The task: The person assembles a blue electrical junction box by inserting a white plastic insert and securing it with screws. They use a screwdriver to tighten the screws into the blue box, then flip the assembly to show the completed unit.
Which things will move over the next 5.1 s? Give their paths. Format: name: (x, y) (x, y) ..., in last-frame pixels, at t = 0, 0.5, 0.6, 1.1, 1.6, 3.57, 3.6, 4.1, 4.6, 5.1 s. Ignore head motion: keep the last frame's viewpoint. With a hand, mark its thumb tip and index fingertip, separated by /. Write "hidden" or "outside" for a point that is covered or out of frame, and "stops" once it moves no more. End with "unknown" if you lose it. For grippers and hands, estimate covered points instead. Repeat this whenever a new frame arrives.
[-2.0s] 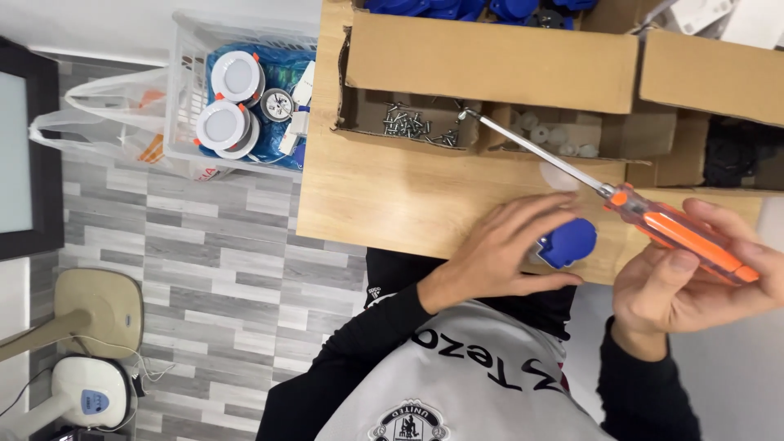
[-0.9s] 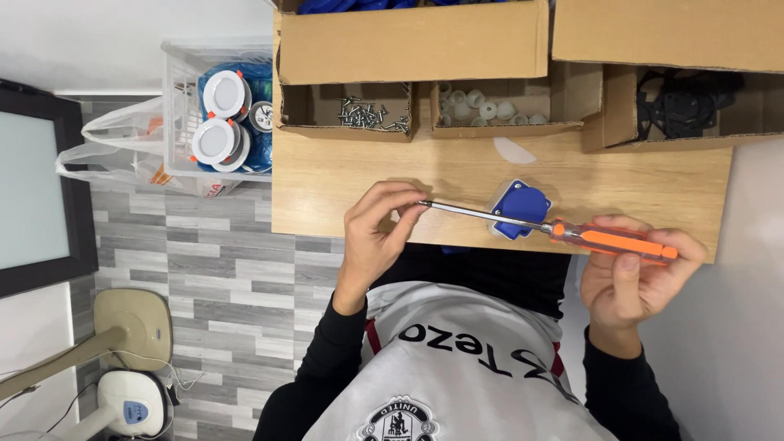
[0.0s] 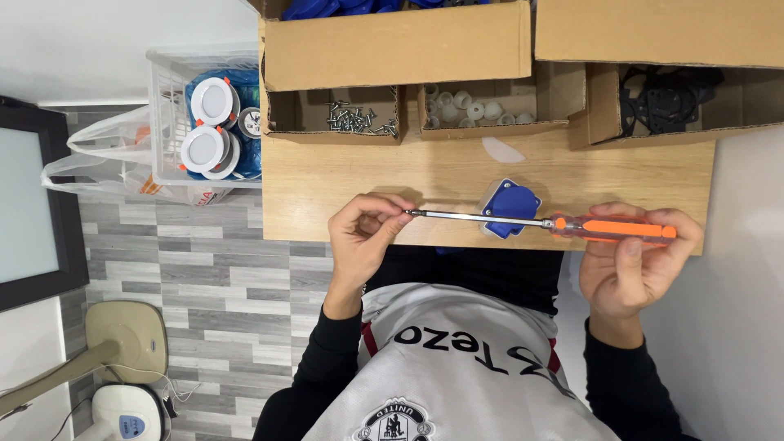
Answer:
orange-handled screwdriver: (559, 224) (585, 229) (590, 238) (592, 235) (657, 238) (634, 251) stops
small metal screw: (408, 212) (423, 226) (426, 229) (442, 243) (484, 223) (533, 235) stops
left hand: (410, 219)/(400, 214) (435, 257)/(431, 260) (450, 284)/(452, 287) outside/(507, 440) (476, 367)/(482, 359) (519, 252)/(521, 202) stops
right hand: (631, 237)/(653, 221) (659, 224)/(692, 192) (669, 226)/(707, 189) (679, 236)/(717, 201) (772, 261)/(733, 219) (667, 278)/(746, 232) (664, 277)/(680, 230) (611, 267)/(682, 219) (653, 261)/(736, 210) (609, 273)/(716, 226)

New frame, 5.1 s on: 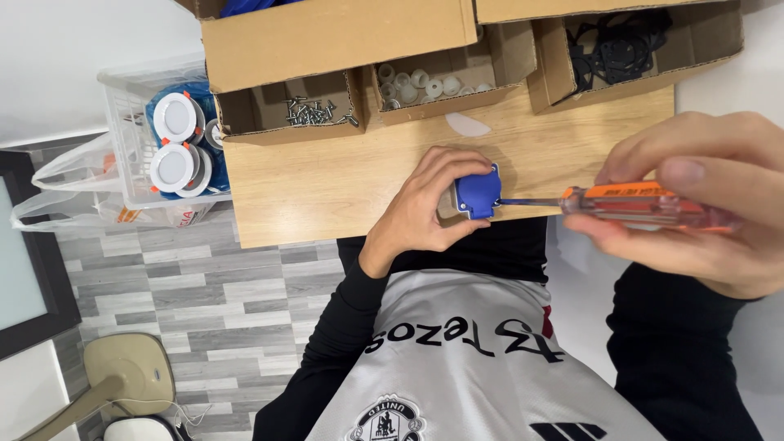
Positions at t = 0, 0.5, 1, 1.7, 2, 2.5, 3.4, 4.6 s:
orange-handled screwdriver: (590, 202) (588, 217) (576, 213) (581, 207) (580, 215) (586, 199) (586, 183) (567, 217)
small metal screw: (497, 202) (497, 201) (498, 202) (498, 202) (499, 202) (499, 204) (497, 227) (494, 267)
right hand: (576, 229)/(663, 161) (559, 263)/(659, 195) (644, 224)/(582, 201) (568, 246)/(628, 172) (654, 198)/(578, 203) (543, 203)/(629, 150) (537, 155)/(641, 103) (555, 208)/(619, 167)

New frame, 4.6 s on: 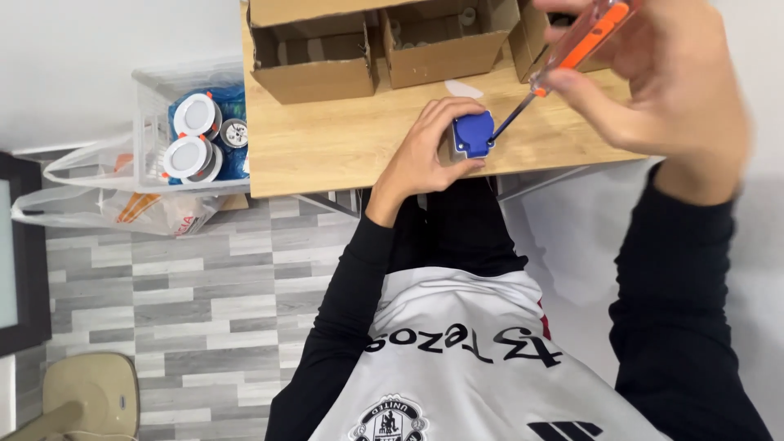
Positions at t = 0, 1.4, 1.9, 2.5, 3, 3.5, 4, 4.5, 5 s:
orange-handled screwdriver: (548, 78) (655, 45) outside outside outside outside outside outside outside
blue and white junction box: (472, 135) (464, 138) outside outside outside outside outside outside outside
left hand: (487, 164)/(482, 114) (485, 173)/(469, 109) outside outside outside outside outside outside outside
right hand: (538, 75)/(582, 14) outside/(667, 10) outside outside outside outside outside outside outside

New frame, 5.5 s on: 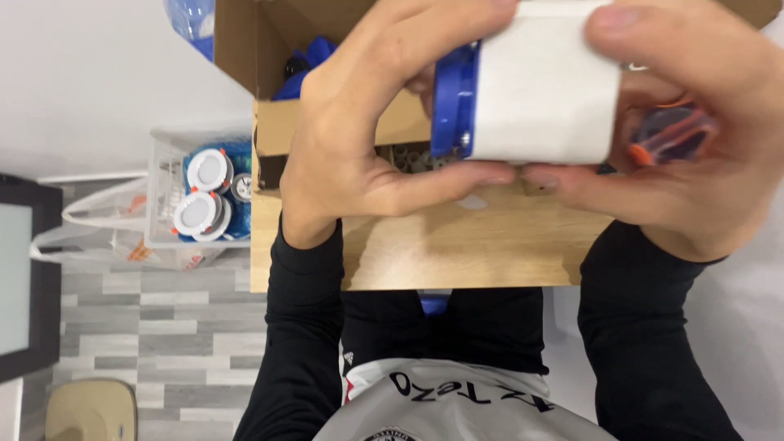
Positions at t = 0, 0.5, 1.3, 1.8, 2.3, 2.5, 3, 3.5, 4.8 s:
orange-handled screwdriver: (662, 137) (686, 140) (672, 142) (638, 143) (649, 130) (636, 131) (630, 126) (599, 108) (618, 68)
blue and white junction box: (529, 88) (564, 96) (557, 102) (529, 71) (470, 71) (421, 45) (408, 30) (383, 33) (309, 58)
left hand: (513, 165)/(488, 16) (514, 192)/(469, 34) (498, 129)/(511, 28) (510, 147)/(505, 25) (464, 107)/(468, 6) (419, 118)/outside (405, 100)/outside (396, 123)/outside (335, 66)/(336, 50)
right hand: (524, 162)/(611, 22) (555, 169)/(633, 27) (561, 176)/(636, 3) (525, 178)/outside (532, 155)/outside (522, 140)/outside (517, 128)/(600, 4) (511, 111)/(576, 11) (609, 87)/(630, 24)

